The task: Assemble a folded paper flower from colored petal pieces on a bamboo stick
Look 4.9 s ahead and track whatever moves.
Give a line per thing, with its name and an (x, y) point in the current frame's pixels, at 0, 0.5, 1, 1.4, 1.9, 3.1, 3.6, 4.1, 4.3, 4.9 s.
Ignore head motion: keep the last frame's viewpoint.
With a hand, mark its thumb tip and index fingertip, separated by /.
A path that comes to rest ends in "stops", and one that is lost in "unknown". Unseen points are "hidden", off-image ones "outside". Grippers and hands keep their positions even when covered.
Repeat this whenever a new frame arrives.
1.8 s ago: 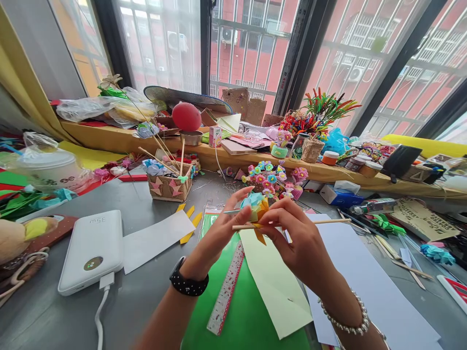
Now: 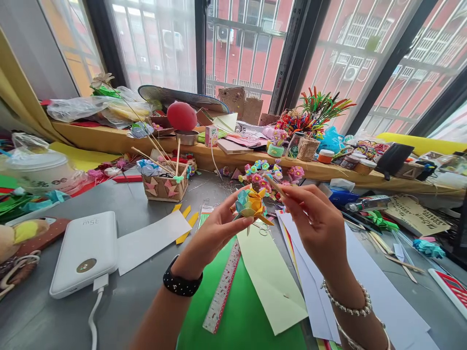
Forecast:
yellow and blue folded paper flower: (251, 205) (250, 205) (251, 213) (249, 208) (254, 209) (254, 212) (255, 206) (254, 204) (252, 205) (251, 215)
bamboo stick: (287, 197) (290, 220) (288, 221) (288, 220) (302, 218) (291, 222) (291, 219) (288, 223) (288, 210) (282, 229)
left hand: (255, 218)/(251, 184) (257, 220)/(250, 189) (257, 226)/(253, 197) (255, 220)/(250, 194) (252, 216)/(250, 207) (250, 218)/(257, 220) (255, 220)/(240, 183) (256, 221)/(254, 192) (254, 220)/(251, 190) (257, 238)/(255, 203)
right hand: (287, 202)/(279, 192) (265, 215)/(260, 215) (263, 222)/(257, 221) (262, 216)/(253, 214) (266, 212)/(257, 210) (260, 218)/(260, 224) (262, 216)/(265, 220) (263, 216)/(263, 219) (264, 218)/(267, 213) (267, 219)/(262, 228)

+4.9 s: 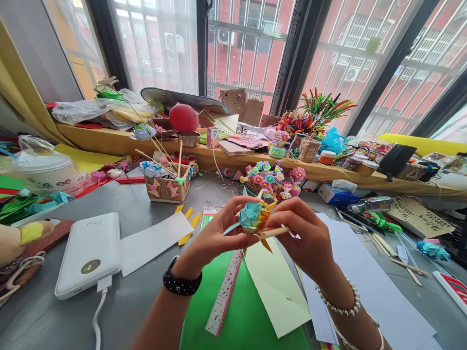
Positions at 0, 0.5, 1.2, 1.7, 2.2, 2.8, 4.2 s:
yellow and blue folded paper flower: (254, 217) (252, 214) (249, 208) (248, 200) (254, 212) (266, 216) (257, 223)
bamboo stick: (285, 230) (305, 203) (302, 205) (303, 205) (284, 227) (294, 207) (285, 211)
left hand: (260, 240)/(258, 204) (250, 233)/(254, 196) (229, 195)/(258, 215) (242, 214)/(239, 183) (248, 202)/(252, 214) (270, 230)/(257, 198) (259, 221)/(260, 217)
right hand: (270, 221)/(265, 229) (283, 207)/(278, 197) (276, 213)/(280, 218) (278, 209)/(282, 217) (266, 228)/(260, 218) (280, 203)/(274, 205) (267, 209)/(263, 217)

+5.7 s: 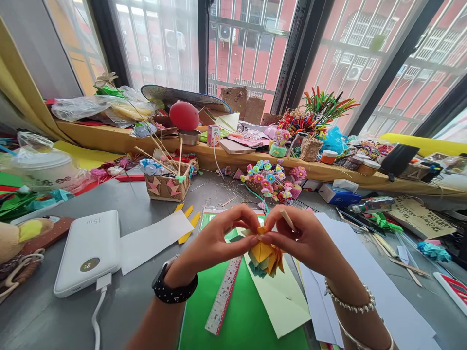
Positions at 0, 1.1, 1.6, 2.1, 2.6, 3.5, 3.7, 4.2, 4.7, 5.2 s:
yellow and blue folded paper flower: (265, 255) (267, 246) (266, 241) (263, 234) (262, 234) (261, 239) (260, 238) (260, 235) (259, 232) (261, 222)
bamboo stick: (289, 222) (290, 216) (288, 214) (288, 218) (290, 218) (286, 211) (283, 213) (281, 216) (276, 220) (295, 210)
left hand: (260, 239)/(262, 233) (259, 231)/(260, 228) (261, 227)/(259, 223) (258, 222)/(257, 223) (256, 223)/(253, 223) (258, 225)/(254, 219) (256, 224)/(253, 223) (254, 224)/(253, 220) (253, 220)/(253, 224) (267, 242)/(258, 196)
right hand: (262, 238)/(269, 237) (267, 233)/(269, 231) (267, 228)/(269, 229) (268, 222)/(266, 225) (270, 224)/(265, 223) (266, 226)/(265, 226) (267, 226)/(265, 229) (268, 224)/(265, 226) (265, 223)/(258, 220) (272, 212)/(267, 209)

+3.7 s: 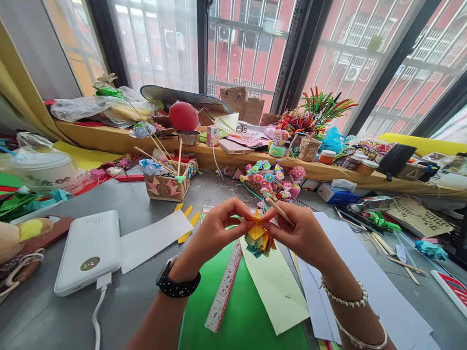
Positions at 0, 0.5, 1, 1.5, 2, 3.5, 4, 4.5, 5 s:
yellow and blue folded paper flower: (258, 236) (259, 233) (257, 230) (259, 220) (256, 217) stops
bamboo stick: (281, 212) (279, 215) (274, 218) (293, 208) (286, 214) (292, 220) (291, 222) (278, 210) (279, 208)
left hand: (255, 222)/(252, 222) (252, 223)/(252, 219) (252, 219)/(251, 222) (265, 240)/(256, 195) (265, 234)/(260, 205) (265, 230)/(259, 206) (266, 230)/(258, 206) (265, 228)/(260, 209) (263, 224)/(261, 205)
right hand: (265, 225)/(263, 227) (266, 222)/(263, 225) (263, 221)/(256, 219) (270, 211)/(266, 208) (273, 213)/(260, 206) (269, 214)/(257, 206) (268, 214)/(258, 208) stops

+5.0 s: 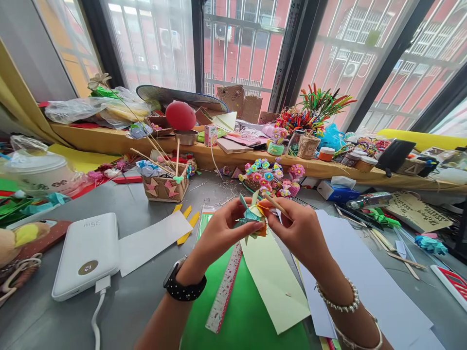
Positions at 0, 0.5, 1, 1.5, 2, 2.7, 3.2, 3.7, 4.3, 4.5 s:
yellow and blue folded paper flower: (254, 216) (252, 221) (248, 225) (252, 215) (254, 215) (245, 203) (248, 221) (247, 224) (253, 207) (253, 207)
bamboo stick: (278, 207) (294, 214) (296, 216) (284, 214) (285, 219) (285, 198) (300, 222) (293, 226) (301, 215) (303, 214)
left hand: (262, 224)/(259, 205) (260, 221)/(257, 206) (250, 213)/(258, 206) (241, 209)/(253, 199) (253, 236)/(254, 206) (241, 214)/(236, 189) (240, 228)/(246, 203) (241, 233)/(247, 205) (241, 202)/(238, 194) (249, 214)/(250, 210)
right hand: (269, 214)/(260, 207) (269, 215)/(262, 219) (269, 223)/(266, 214) (265, 218)/(268, 223) (264, 222)/(269, 228) (285, 201)/(275, 196) (269, 232)/(267, 228) (264, 236)/(265, 232) (262, 214)/(265, 219) (259, 214)/(261, 219)

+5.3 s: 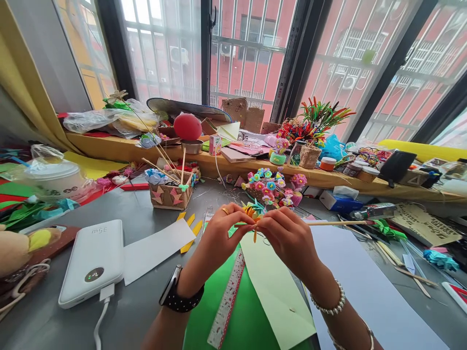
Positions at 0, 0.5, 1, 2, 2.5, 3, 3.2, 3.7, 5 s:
bamboo stick: (304, 224) (292, 230) (290, 235) (295, 226) (292, 225) (294, 226) (295, 227) (299, 224) (287, 228)
left hand: (252, 226)/(256, 226) (253, 224)/(256, 225) (256, 226)/(259, 228) (236, 205)/(243, 195) (239, 204)/(244, 191) (238, 204)/(247, 195) (233, 202)/(247, 194) (253, 220)/(246, 207) (258, 223)/(259, 225)
right hand: (261, 225)/(258, 231) (260, 222)/(260, 229) (259, 228)/(260, 231) (264, 234)/(264, 236) (265, 227)/(264, 230) (269, 224)/(264, 226) (272, 223)/(265, 226) (274, 218)/(270, 220) (265, 223)/(263, 226)

